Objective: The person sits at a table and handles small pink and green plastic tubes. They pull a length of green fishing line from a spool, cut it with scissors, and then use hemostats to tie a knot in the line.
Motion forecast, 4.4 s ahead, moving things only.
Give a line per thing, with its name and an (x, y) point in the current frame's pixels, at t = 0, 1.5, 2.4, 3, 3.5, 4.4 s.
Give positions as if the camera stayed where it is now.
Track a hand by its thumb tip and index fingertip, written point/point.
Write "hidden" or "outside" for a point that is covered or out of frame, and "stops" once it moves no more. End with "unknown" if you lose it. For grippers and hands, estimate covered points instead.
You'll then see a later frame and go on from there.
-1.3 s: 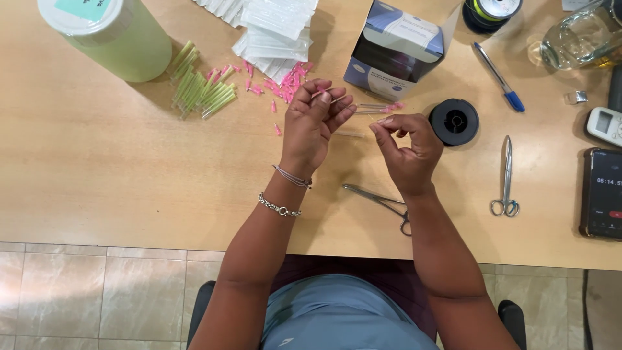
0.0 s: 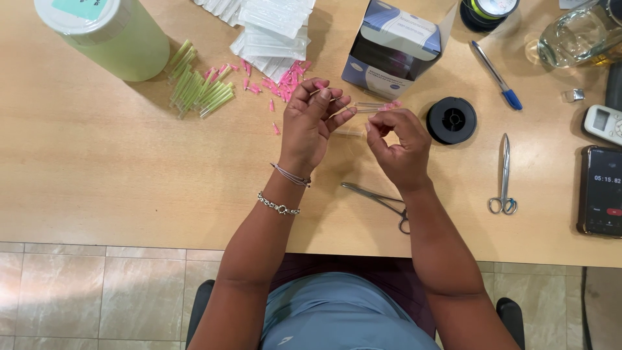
thin metal needle: (335, 98) (338, 99) (373, 151) (365, 143) (368, 148) (368, 149)
pink plastic needle hub: (322, 89) (325, 87) (377, 129) (367, 118) (374, 123) (374, 124)
length of green fishing line: (367, 120) (359, 124) (399, 111) (383, 102) (419, 102) (369, 175)
left hand: (325, 91)/(325, 83) (331, 91)/(331, 83) (378, 136)/(380, 119) (368, 123)/(369, 112) (373, 128)/(376, 117) (374, 130)/(376, 119)
right hand: (367, 122)/(372, 119) (358, 130)/(372, 115) (442, 88)/(442, 96) (399, 111)/(396, 105) (486, 79)/(483, 80) (380, 113)/(382, 108)

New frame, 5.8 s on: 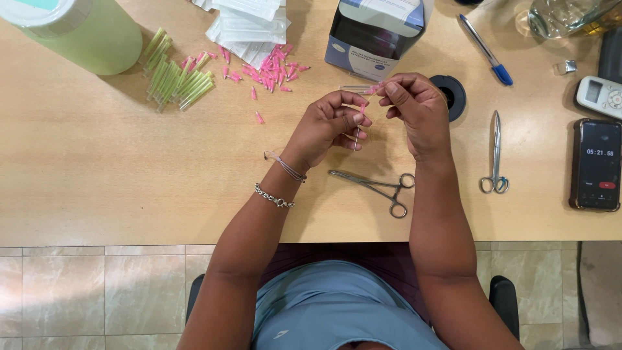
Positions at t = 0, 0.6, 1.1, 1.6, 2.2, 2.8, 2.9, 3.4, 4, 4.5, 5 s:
steel hemostat forceps: (371, 184) (369, 182) (366, 187) (367, 184) (386, 179) (327, 106) (329, 107) (338, 108) (341, 108) stops
thin metal needle: (357, 136) (355, 121) (369, 111) (371, 107) (371, 97) (337, 90) (331, 89) (302, 83) hidden hidden hidden
pink plastic needle hub: (363, 110) (345, 100) (342, 102) (341, 99) (342, 96) (299, 68) (303, 68) (316, 75) (321, 73) (330, 78) (328, 77)
length of green fishing line: (371, 97) (375, 136) (387, 119) (390, 115) hidden hidden hidden (343, 65) (343, 64) (303, 50) (299, 55)
left hand: (362, 116)/(364, 103) (348, 104)/(345, 97) (347, 106)/(340, 99) (349, 104)/(341, 99) (346, 97)/(338, 94) (299, 68)/(292, 66) (303, 70)/(296, 67) (317, 79)/(309, 72) (318, 74)/(320, 72) (329, 79)/(329, 80) (326, 78)/(328, 78)
right hand: (390, 83)/(387, 83) (390, 195)/(391, 175) (403, 203)/(401, 181) (397, 212)/(397, 185) (387, 205)/(406, 186) (305, 155)/(319, 131) (311, 155)/(324, 135) (318, 152)/(340, 144) (320, 146)/(344, 142) (323, 153)/(341, 146) (323, 147)/(342, 145)

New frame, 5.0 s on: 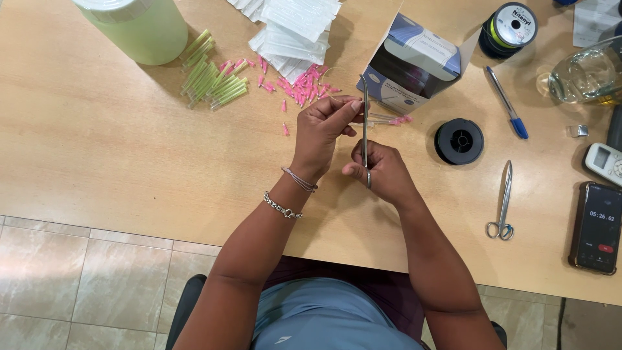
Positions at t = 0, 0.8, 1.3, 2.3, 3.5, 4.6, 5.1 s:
steel hemostat forceps: (365, 131) (365, 132) (365, 130) (362, 131) (369, 209) (370, 204) (370, 204)
thin metal needle: hidden hidden hidden hidden (363, 81) (426, 161) (478, 160)
pink plastic needle hub: (359, 102) (359, 103) (358, 101) (353, 103) (344, 94) (401, 156) (395, 146)
length of green fishing line: (335, 78) hidden hidden hidden hidden (389, 140) (419, 150)
left hand: (357, 103)/(357, 103) (357, 104)/(356, 102) (355, 103)/(356, 101) (350, 100)/(353, 103) (337, 93)/(345, 92) (395, 151)/(401, 156) (390, 141)/(397, 143)
right hand: (341, 167)/(358, 168) (341, 166)/(358, 169) (342, 164)/(361, 167) (342, 164)/(358, 169) (374, 242)/(386, 199) (404, 158)/(410, 152) (453, 152)/(445, 162)

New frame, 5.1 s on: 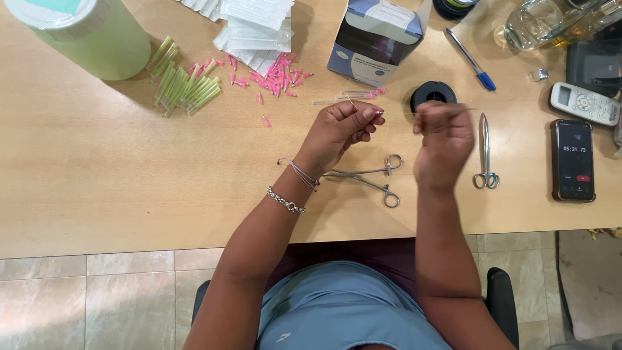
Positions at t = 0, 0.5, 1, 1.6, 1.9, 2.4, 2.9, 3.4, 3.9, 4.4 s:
thin metal needle: (457, 110) hidden hidden hidden hidden (368, 114) (367, 112) (370, 111) (373, 111) (375, 115)
length of green fishing line: (400, 112) hidden hidden hidden hidden hidden hidden hidden (395, 94) (427, 92)
left hand: (372, 109)/(379, 110) (295, 64)/(294, 58) (138, 74)/(135, 64) (293, 70)/(289, 62) (365, 102)/(362, 97) (367, 107)/(360, 114) (353, 113)/(355, 115) (362, 112)/(361, 105) (371, 122)/(373, 115) (374, 123)/(374, 119)
right hand: (432, 107)/(427, 118) (587, 105)/(585, 111) (605, 118)/(605, 113) (369, 95)/(368, 94) (362, 113)/(369, 111) (370, 120)/(376, 113) (378, 104)/(380, 107) (378, 97)/(372, 99) (386, 98)/(381, 99) (383, 98)/(381, 109)

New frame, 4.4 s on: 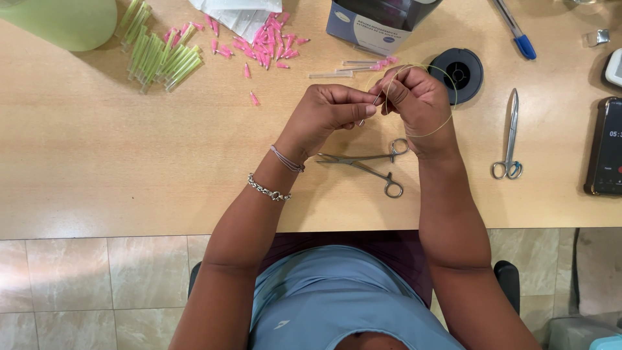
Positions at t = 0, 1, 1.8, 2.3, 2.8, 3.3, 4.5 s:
thin metal needle: (376, 99) (376, 97) (379, 100) (378, 104) (377, 107) (378, 106) (367, 89)
length of green fishing line: (442, 73) (403, 71) (387, 37) (421, 54) (413, 75) (413, 74) (423, 87)
left hand: (374, 110)/(375, 104) (371, 108)/(378, 102) (374, 110)/(380, 107) (371, 108)/(374, 105) (372, 106)/(374, 107) (374, 109)/(375, 106) (362, 96)/(367, 88)
right hand: (386, 80)/(383, 92) (385, 81)/(384, 88) (386, 87)/(400, 67) (380, 90)/(407, 74) (379, 89)/(408, 78) (383, 89)/(408, 73) (395, 190)/(393, 157)

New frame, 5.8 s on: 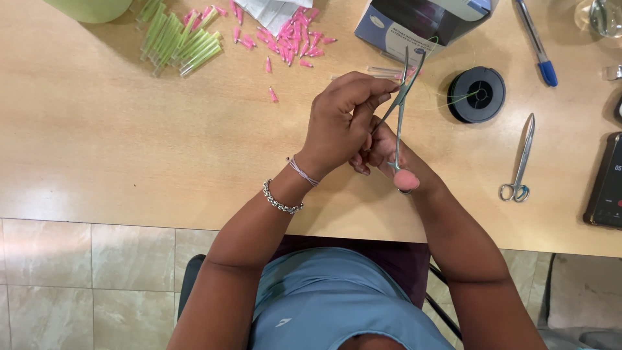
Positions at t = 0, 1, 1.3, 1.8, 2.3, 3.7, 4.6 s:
steel hemostat forceps: (398, 112) (395, 111) (396, 111) (395, 112) (394, 113) (512, 89) (393, 123)
thin metal needle: (399, 87) hidden hidden hidden hidden (409, 126) (393, 78)
left hand: (384, 91)/(394, 84) (379, 92)/(391, 90) (382, 95)/(392, 87) (383, 96)/(391, 90) (384, 96)/(392, 88) (403, 135)/(407, 125) (384, 92)/(385, 83)
right hand: (411, 170)/(367, 141) (405, 185)/(370, 153) (409, 184)/(371, 154) (407, 183)/(370, 155) (384, 171)/(369, 158) (416, 104)/(452, 106) (386, 184)/(368, 164)

